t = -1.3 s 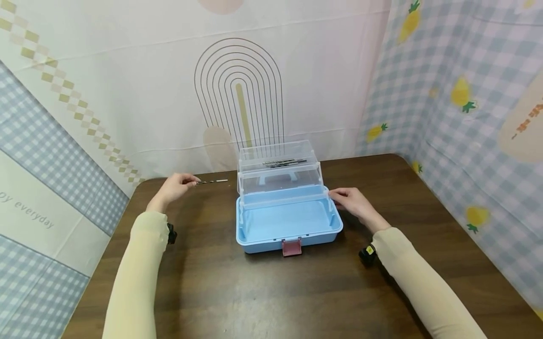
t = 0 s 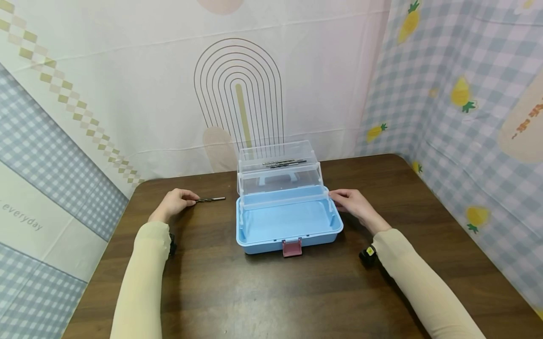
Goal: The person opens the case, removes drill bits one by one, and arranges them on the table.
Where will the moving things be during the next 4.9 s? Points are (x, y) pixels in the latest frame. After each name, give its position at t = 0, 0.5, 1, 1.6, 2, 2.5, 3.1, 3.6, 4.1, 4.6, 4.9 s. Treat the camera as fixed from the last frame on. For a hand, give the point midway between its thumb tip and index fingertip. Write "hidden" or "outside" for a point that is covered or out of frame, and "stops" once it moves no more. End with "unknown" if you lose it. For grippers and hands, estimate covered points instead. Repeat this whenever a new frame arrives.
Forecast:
left hand: (200, 201) (199, 201) (199, 201) (196, 194) (202, 180) (222, 163) (253, 155) (273, 160) (276, 164) stops

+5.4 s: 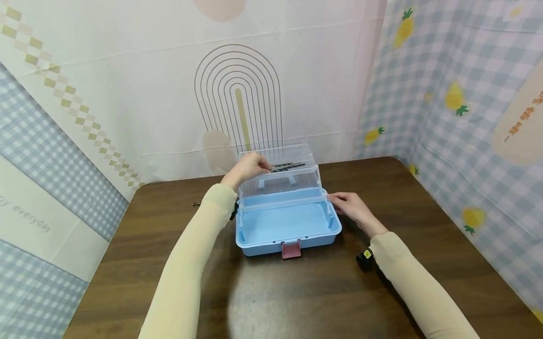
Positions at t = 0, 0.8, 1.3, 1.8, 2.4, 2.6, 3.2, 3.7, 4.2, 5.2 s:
thin silver drill bit: hidden (282, 169) (275, 167) (270, 161) (248, 160) (238, 161) (219, 161) (213, 169) (212, 186) (213, 207)
left hand: (273, 171) (273, 170) (266, 166) (260, 160) (237, 160) (228, 161) (209, 161) (203, 170) (201, 187) (203, 207)

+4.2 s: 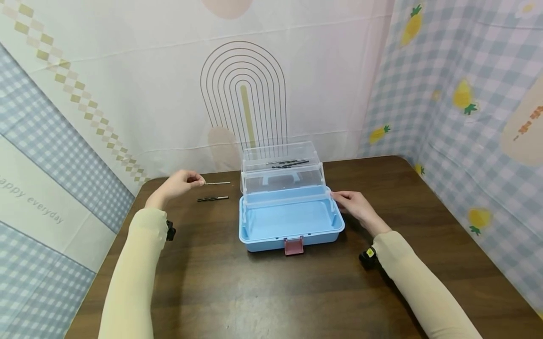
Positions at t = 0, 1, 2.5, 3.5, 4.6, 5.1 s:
thin silver drill bit: (216, 183) (218, 202) (216, 205) stops
left hand: (205, 183) (208, 203) (206, 206) (205, 207) (204, 208) (208, 197)

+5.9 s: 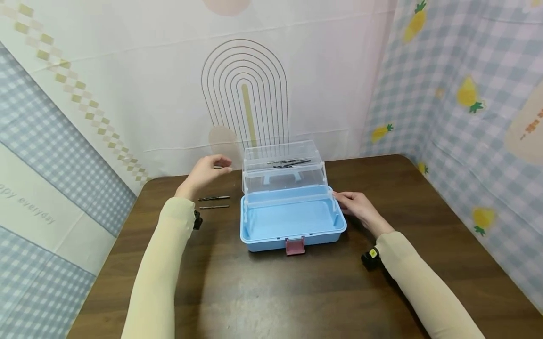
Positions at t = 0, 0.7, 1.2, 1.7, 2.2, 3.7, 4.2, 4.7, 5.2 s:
left hand: (234, 166) (261, 159) (277, 163) stops

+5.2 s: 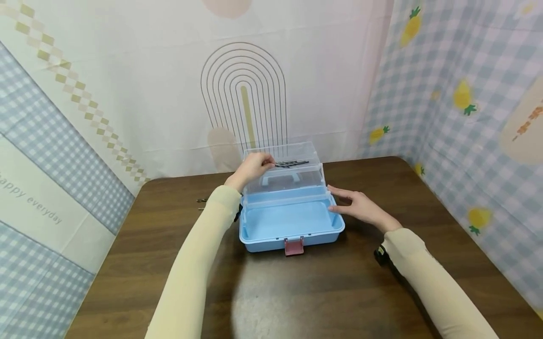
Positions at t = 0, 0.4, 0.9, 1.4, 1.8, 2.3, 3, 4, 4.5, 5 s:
short dark twist drill bit: (286, 166) (284, 161) (276, 158) (251, 161) (231, 166) (215, 178) (214, 200) (213, 215) stops
left hand: (277, 165) (275, 160) (266, 158) (240, 162) (220, 167) (204, 181) (201, 202) (202, 215) stops

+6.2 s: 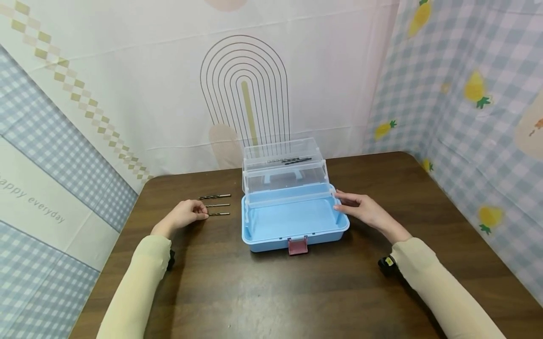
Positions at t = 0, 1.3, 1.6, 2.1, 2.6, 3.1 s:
left hand: (209, 215) (207, 215) (206, 213) (209, 201) (224, 181) (254, 164)

